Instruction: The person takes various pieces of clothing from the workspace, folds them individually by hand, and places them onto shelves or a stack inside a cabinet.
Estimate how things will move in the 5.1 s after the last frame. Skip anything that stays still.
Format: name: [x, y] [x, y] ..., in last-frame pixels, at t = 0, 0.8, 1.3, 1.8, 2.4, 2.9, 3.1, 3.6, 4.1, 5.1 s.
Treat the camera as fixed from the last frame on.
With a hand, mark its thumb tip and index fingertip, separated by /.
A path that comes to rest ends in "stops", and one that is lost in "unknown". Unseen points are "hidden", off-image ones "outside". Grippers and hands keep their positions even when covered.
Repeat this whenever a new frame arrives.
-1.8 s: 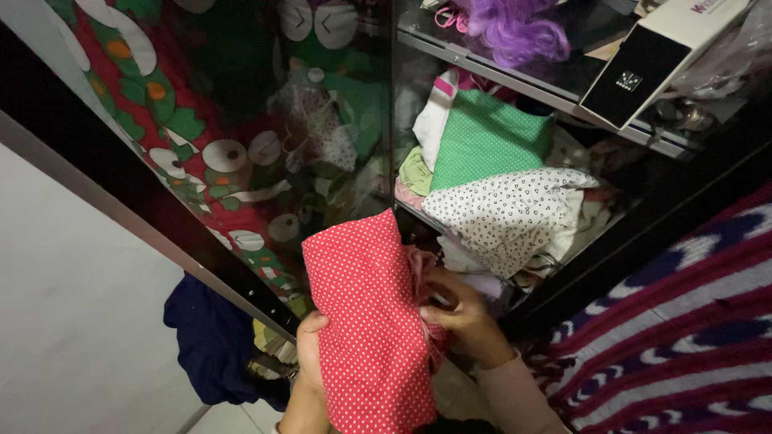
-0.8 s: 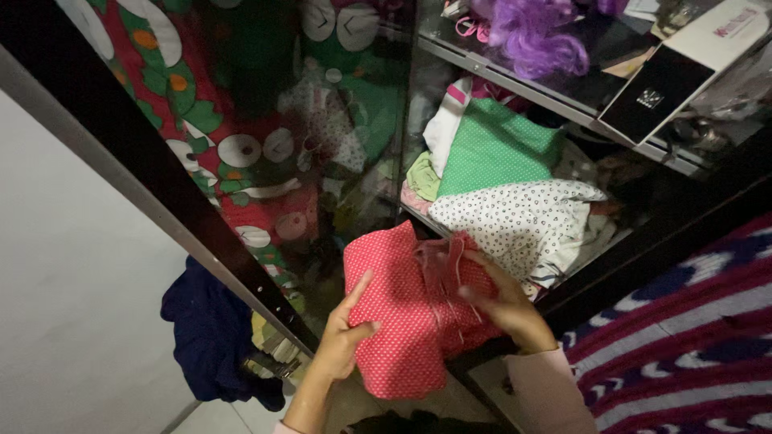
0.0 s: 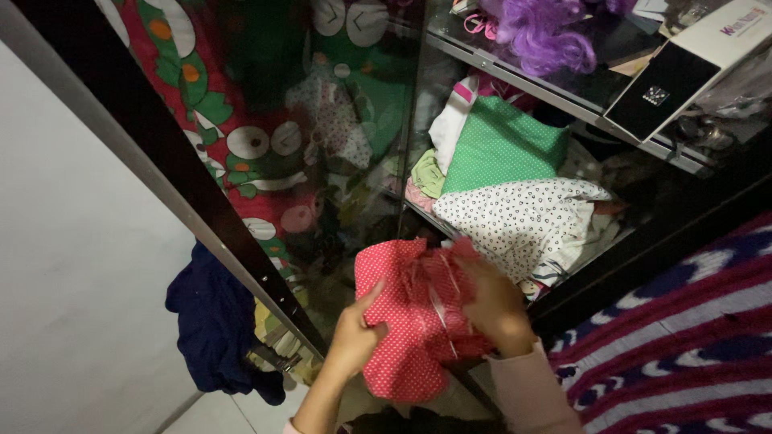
red polka-dot garment: [413, 316] [388, 278] [386, 296] [409, 314] [382, 355] [319, 421] [293, 407] [237, 358] [223, 357] [205, 294]
left hand: [390, 327]/[385, 277] [381, 315]/[384, 289] [357, 292]/[371, 279] [378, 314]/[361, 300] [263, 315]/[289, 313] [238, 353]/[236, 371] [221, 345]/[223, 351] [233, 368]/[239, 339] [204, 355]/[214, 342] [211, 296]/[221, 287]
right hand: [451, 304]/[456, 256] [393, 337]/[375, 288] [407, 335]/[423, 270] [442, 343]/[448, 281] [479, 311]/[471, 307] outside/[328, 365] [322, 405]/[298, 371] [287, 383]/[273, 317] [250, 337]/[240, 297] [232, 318]/[211, 290]

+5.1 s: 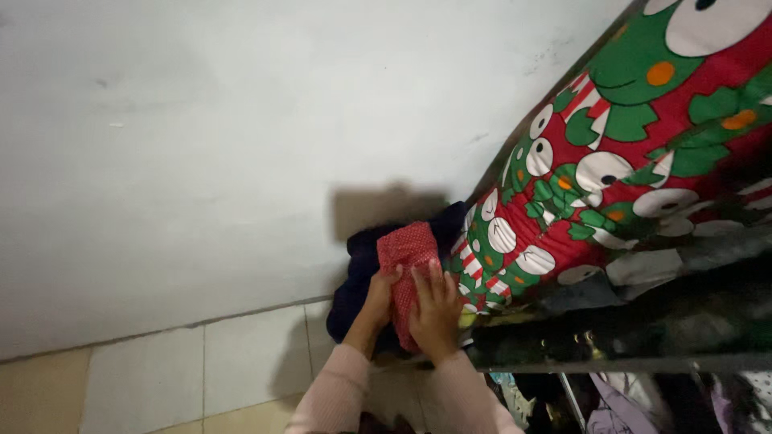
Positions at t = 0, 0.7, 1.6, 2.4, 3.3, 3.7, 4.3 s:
red polka-dot garment: [408, 271] [414, 268] [417, 275] [431, 261] stops
left hand: [400, 268]/[408, 262] [421, 256]/[418, 246] [407, 220]/[401, 216] [425, 335]/[416, 303] [750, 305]/[731, 288] outside [697, 354]/[704, 321]
right hand: [412, 305]/[413, 270] [405, 298]/[418, 275] [424, 304]/[435, 291] [449, 373]/[447, 339] outside outside outside

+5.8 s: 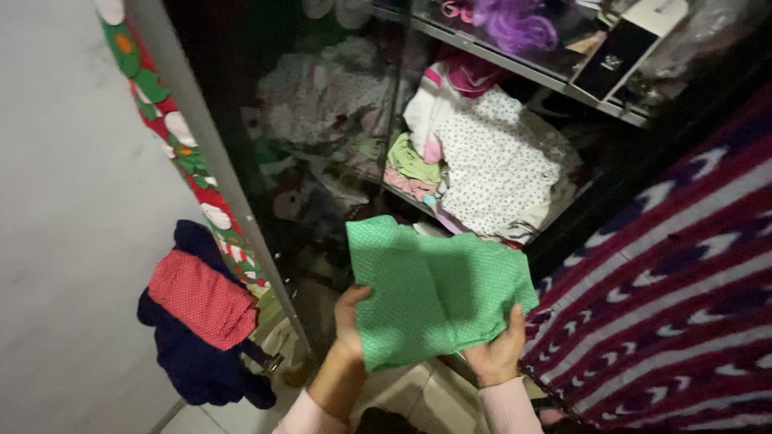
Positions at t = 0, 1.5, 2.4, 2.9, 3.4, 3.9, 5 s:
green polka-dot garment: [434, 293] [420, 304] [316, 338] [220, 309] [194, 290] [195, 290] [204, 289]
white garment with small black hearts: [501, 163] [501, 163] [501, 163] [501, 163] [501, 163] [501, 163] [497, 138]
left hand: [366, 288]/[396, 275] [357, 299]/[391, 290] [291, 351]/[307, 317] [241, 329]/[205, 307] [225, 290]/[201, 269] [232, 284]/[210, 263] [454, 207]/[452, 189]
right hand: [511, 305]/[488, 282] [463, 333]/[467, 271] [338, 373]/[348, 285] [259, 334]/[242, 300] [245, 325]/[233, 296] [262, 330]/[251, 291] [527, 132]/[541, 142]

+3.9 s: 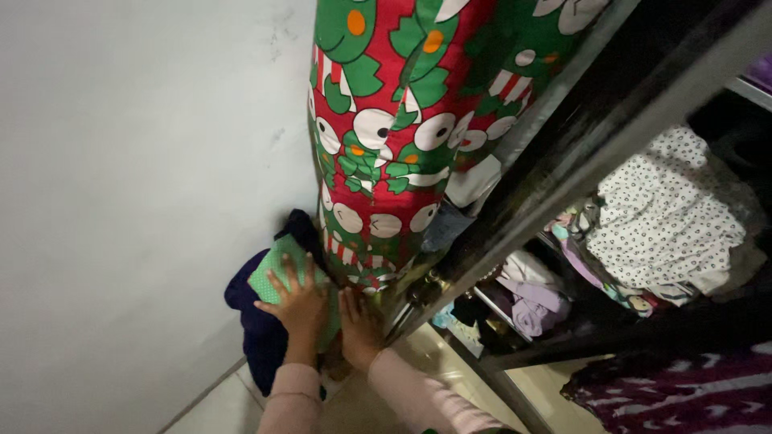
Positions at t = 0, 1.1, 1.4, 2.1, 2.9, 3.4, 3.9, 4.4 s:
white garment with small black hearts: [666, 215] [663, 188] [650, 170] [637, 185] [577, 328] [542, 351] [535, 401] [420, 433]
left hand: [327, 282]/[308, 255] [611, 269]/[608, 244] [613, 191]/[603, 171] [666, 135]/[660, 118] [640, 269]/[628, 254] [503, 301]/[532, 304] [507, 387]/[502, 317] outside/[362, 415]
right hand: [350, 337]/[343, 292] [714, 194]/[723, 208] [710, 181]/[710, 191] [683, 179]/[692, 190] [605, 314]/[592, 282] [629, 333]/[594, 314] [564, 394]/[581, 337] [472, 423]/[469, 385]

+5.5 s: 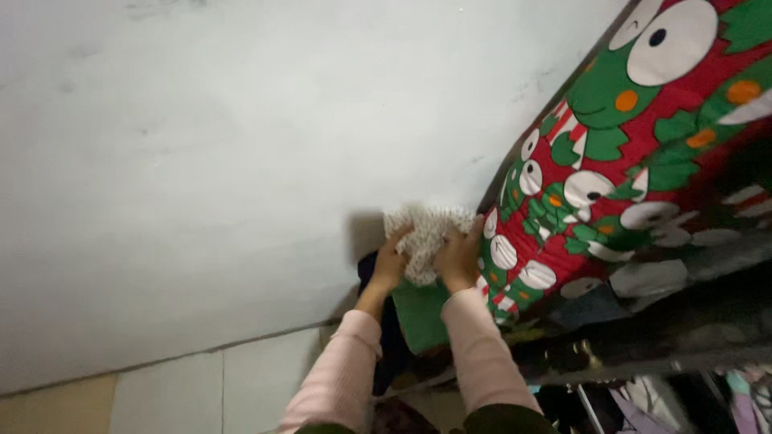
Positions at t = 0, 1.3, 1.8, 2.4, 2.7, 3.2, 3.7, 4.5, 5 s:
white garment with small black hearts: [428, 237] [426, 209] stops
cream printed garment: outside outside outside outside outside [648, 392] outside [513, 408] outside
left hand: [405, 254]/[412, 226] [526, 431]/[546, 390] [747, 382]/[757, 351] outside [748, 342]/[766, 349] [605, 354]/[634, 362] [535, 378]/[530, 357] [477, 383]/[502, 407] outside
right hand: [445, 246]/[449, 224] [549, 421]/[564, 380] outside outside outside [680, 427]/[661, 398] outside/[622, 429] outside/[497, 405] outside

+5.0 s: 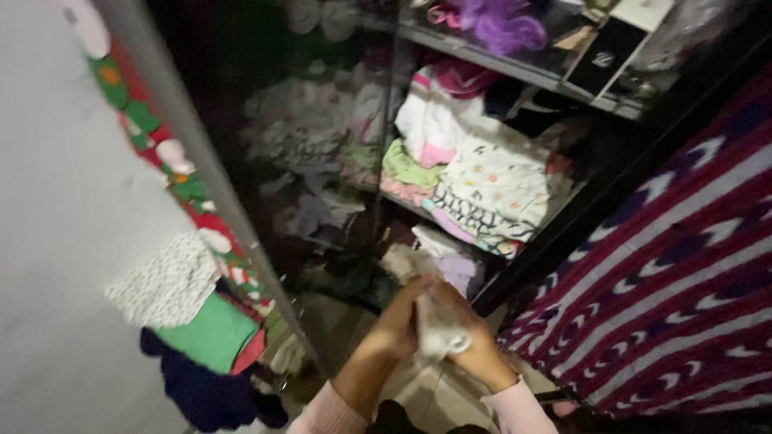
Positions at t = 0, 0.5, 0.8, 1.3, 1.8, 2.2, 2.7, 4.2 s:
cream printed garment: [432, 307] [512, 292] [512, 294] [505, 293] [510, 300] [504, 303] [509, 305] [456, 386]
cream printed shirt with orange collar: [501, 171] [499, 166] [494, 161] [496, 153] [496, 156] [493, 152] [509, 133] [439, 294]
left hand: [431, 296]/[434, 277] [457, 163]/[440, 155] [480, 193]/[485, 151] [483, 196]/[524, 175] [508, 211]/[521, 170] [534, 195]/[533, 167] [499, 130]/[494, 132] [401, 270]/[428, 273]
right hand: [436, 331]/[439, 297] [535, 310]/[522, 300] [533, 316]/[524, 307] [528, 318]/[524, 306] [531, 326]/[529, 310] [519, 335]/[518, 322] [531, 332]/[519, 322] [524, 313]/[482, 287]

